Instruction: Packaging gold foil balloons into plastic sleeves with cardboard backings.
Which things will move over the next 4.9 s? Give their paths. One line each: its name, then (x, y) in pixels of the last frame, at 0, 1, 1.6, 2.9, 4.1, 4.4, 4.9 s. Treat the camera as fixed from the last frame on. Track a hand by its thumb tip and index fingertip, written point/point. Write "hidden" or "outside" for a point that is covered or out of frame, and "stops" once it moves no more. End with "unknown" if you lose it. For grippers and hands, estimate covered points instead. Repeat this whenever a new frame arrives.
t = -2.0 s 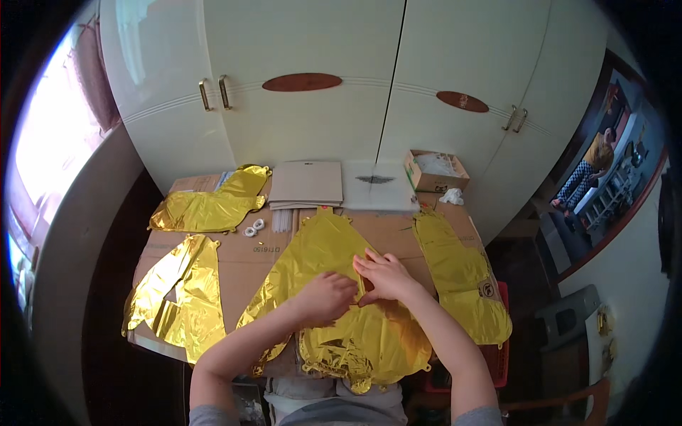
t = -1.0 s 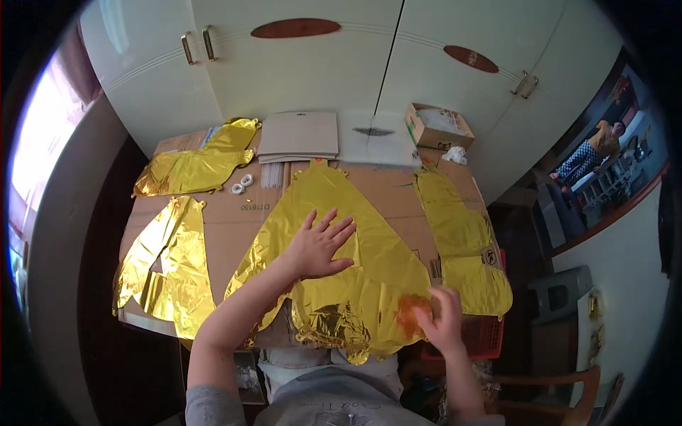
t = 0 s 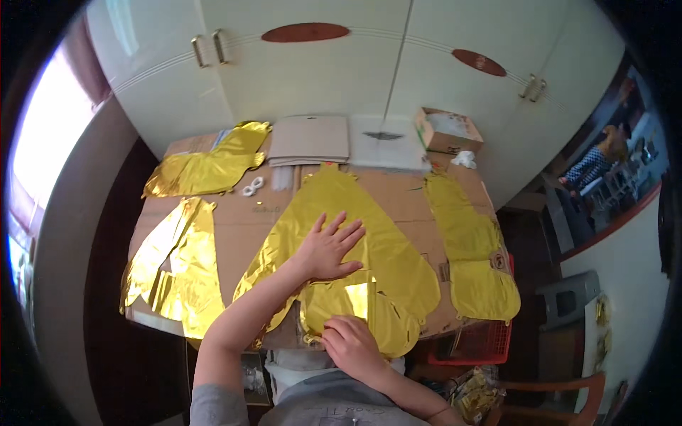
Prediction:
right hand: (325, 341)/(327, 336) (365, 325)/(366, 314) (377, 334)/(370, 311) (370, 340)/(368, 288) (365, 321)/(365, 300) (366, 321)/(369, 292) (368, 335)/(368, 291)

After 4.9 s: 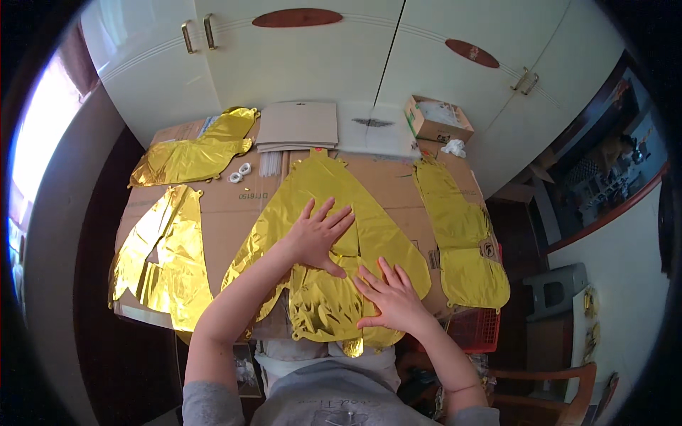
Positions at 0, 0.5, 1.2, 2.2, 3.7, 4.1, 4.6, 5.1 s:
right hand: (358, 324)/(358, 279) (361, 329)/(360, 301) (430, 312)/(431, 291) (352, 309)/(358, 279) (351, 343)/(351, 334) (359, 317)/(359, 298) (358, 322)/(359, 292) (356, 322)/(356, 291)

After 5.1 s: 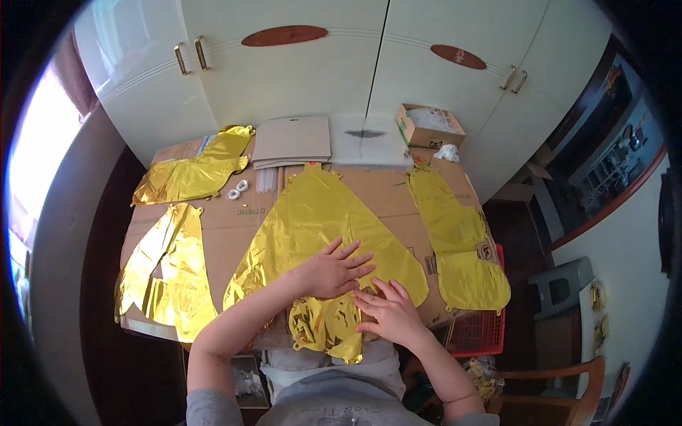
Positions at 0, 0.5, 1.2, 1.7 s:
right hand: (356, 329)/(356, 299) (359, 329)/(356, 303) (364, 343)/(359, 333) (367, 356)/(361, 353)

